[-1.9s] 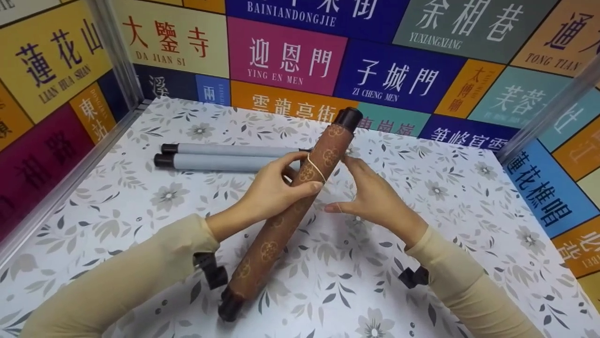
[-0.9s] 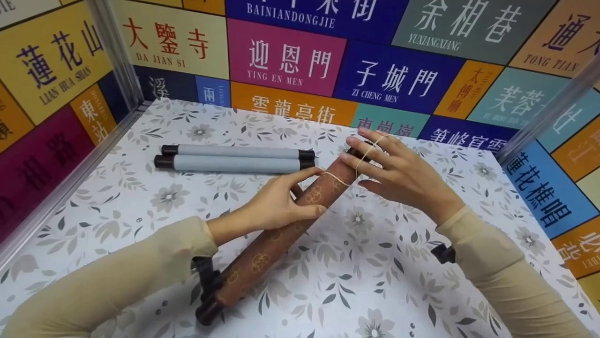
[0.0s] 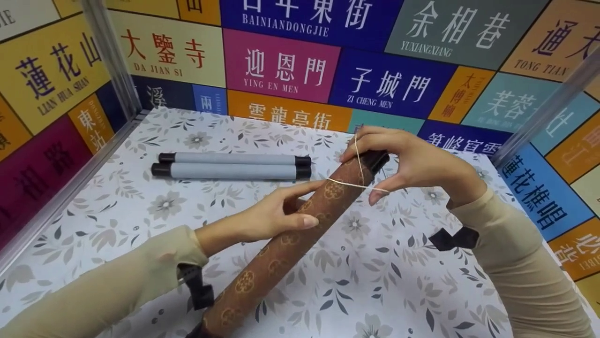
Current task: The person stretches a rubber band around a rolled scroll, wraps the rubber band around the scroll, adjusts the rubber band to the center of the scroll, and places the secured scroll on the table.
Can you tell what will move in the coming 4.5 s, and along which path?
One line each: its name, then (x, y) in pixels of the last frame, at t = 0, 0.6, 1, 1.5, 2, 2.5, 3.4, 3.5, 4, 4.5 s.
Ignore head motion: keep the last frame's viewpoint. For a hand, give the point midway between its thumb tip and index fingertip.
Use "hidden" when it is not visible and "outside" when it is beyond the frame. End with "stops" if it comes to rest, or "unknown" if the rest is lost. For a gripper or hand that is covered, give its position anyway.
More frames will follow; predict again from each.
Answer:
brown patterned scroll: (292, 239) (297, 243) (298, 223) (311, 213) (318, 211) (319, 219) (316, 211) (317, 214) (316, 220) (316, 222)
cream rubber band: (360, 182) (356, 177) (338, 156) (342, 149) (339, 143) (341, 147) (331, 141) (332, 143) (332, 150) (335, 158)
left hand: (332, 195) (333, 195) (322, 175) (333, 170) (335, 170) (337, 174) (331, 168) (332, 169) (332, 175) (333, 175)
right hand: (361, 177) (361, 160) (354, 152) (352, 150) (365, 137) (363, 141) (354, 141) (353, 141) (355, 147) (357, 167)

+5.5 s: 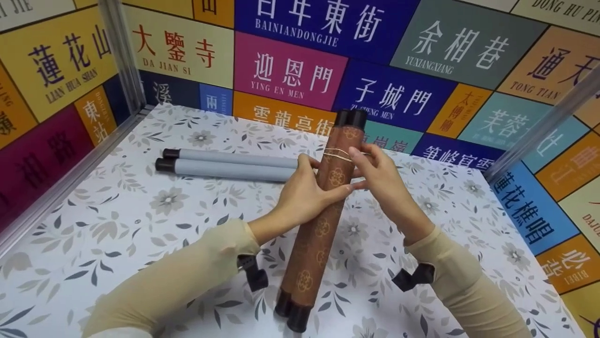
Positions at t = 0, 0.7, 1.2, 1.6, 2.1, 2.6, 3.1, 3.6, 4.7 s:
brown patterned scroll: (323, 214) (336, 208) (338, 212) (339, 206) (335, 193) (340, 198) (340, 191) (345, 188) (344, 182)
cream rubber band: (338, 154) (345, 151) (352, 158) (355, 156) (348, 155) (348, 162) (345, 159) (348, 161) (346, 173)
left hand: (339, 171) (348, 193) (349, 197) (352, 203) (346, 195) (349, 199) (348, 204) (351, 217) (349, 206)
right hand: (356, 144) (358, 146) (365, 142) (369, 140) (352, 163) (358, 149) (351, 159) (363, 147) (343, 170)

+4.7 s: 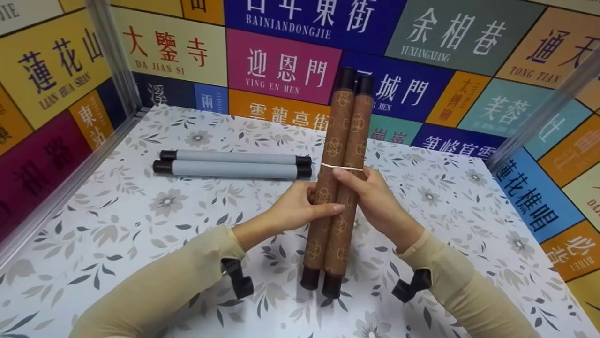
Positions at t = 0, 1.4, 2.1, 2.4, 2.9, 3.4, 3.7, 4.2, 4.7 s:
brown patterned scroll: (340, 177) (318, 215) (271, 197) (262, 194) (258, 193) stops
cream rubber band: (342, 167) (332, 200) (284, 197) (275, 194) stops
left hand: (347, 201) (317, 214) (267, 188) (261, 183) (258, 179) (258, 180) (259, 178) (329, 185) (355, 196)
right hand: (339, 165) (371, 161) (348, 187) (342, 190) (338, 186) (339, 192) (355, 184) (414, 188) (411, 191)

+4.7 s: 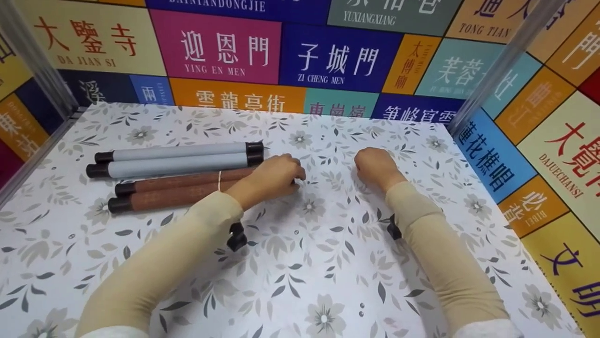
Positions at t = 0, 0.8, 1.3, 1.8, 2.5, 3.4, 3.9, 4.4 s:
cream rubber band: hidden hidden (312, 184) (306, 191) (301, 203) (310, 189) (302, 192) (292, 194)
left hand: (306, 179) (325, 185) (309, 187) (307, 186) (303, 190) (301, 216) (294, 201) (284, 197)
right hand: (368, 166) (345, 187) (325, 188) (316, 188) (307, 200) (313, 172) (311, 190) (300, 195)

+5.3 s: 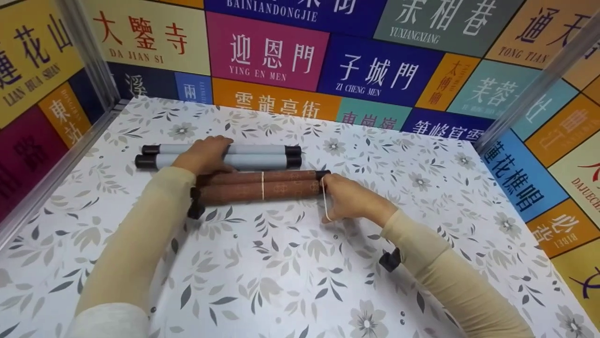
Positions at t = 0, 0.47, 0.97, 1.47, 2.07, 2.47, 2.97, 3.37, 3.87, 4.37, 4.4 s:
light blue scroll: (221, 157) (219, 146) (246, 156) (271, 171) (276, 176) (275, 183) (275, 176) (277, 170) (278, 178) (285, 179) (285, 179)
cream rubber band: (325, 198) (324, 193) (341, 172) (349, 165) (352, 162) (348, 172) (350, 163) (354, 151) (351, 167) (351, 172) (351, 172)
left hand: (240, 154) (243, 146) (266, 153) (286, 173) (294, 176) (293, 182) (294, 173) (293, 168) (292, 180) (298, 179) (298, 178)
right hand: (330, 201) (327, 193) (344, 171) (348, 163) (346, 163) (345, 173) (341, 160) (345, 143) (342, 157) (353, 148) (355, 147)

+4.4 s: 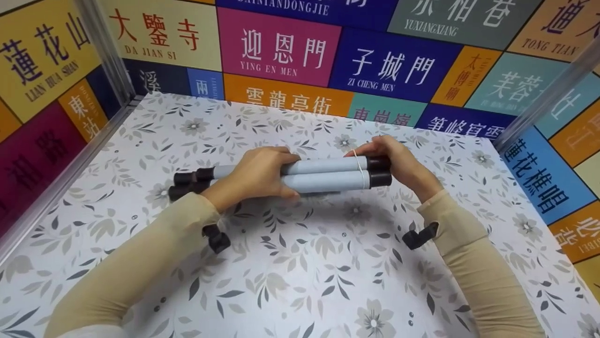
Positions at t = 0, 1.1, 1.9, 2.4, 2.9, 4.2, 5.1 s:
light blue scroll: (292, 176) (287, 159) (285, 153) (286, 159) (289, 159) (268, 166) (254, 169)
cream rubber band: (361, 169) (343, 132) (331, 170) (356, 170) (357, 181) (363, 185) (368, 189)
left hand: (307, 175) (301, 157) (301, 150) (299, 154) (300, 155) (280, 164) (271, 164)
right hand: (366, 144) (354, 163) (339, 177) (358, 160) (353, 159) (361, 170) (363, 180)

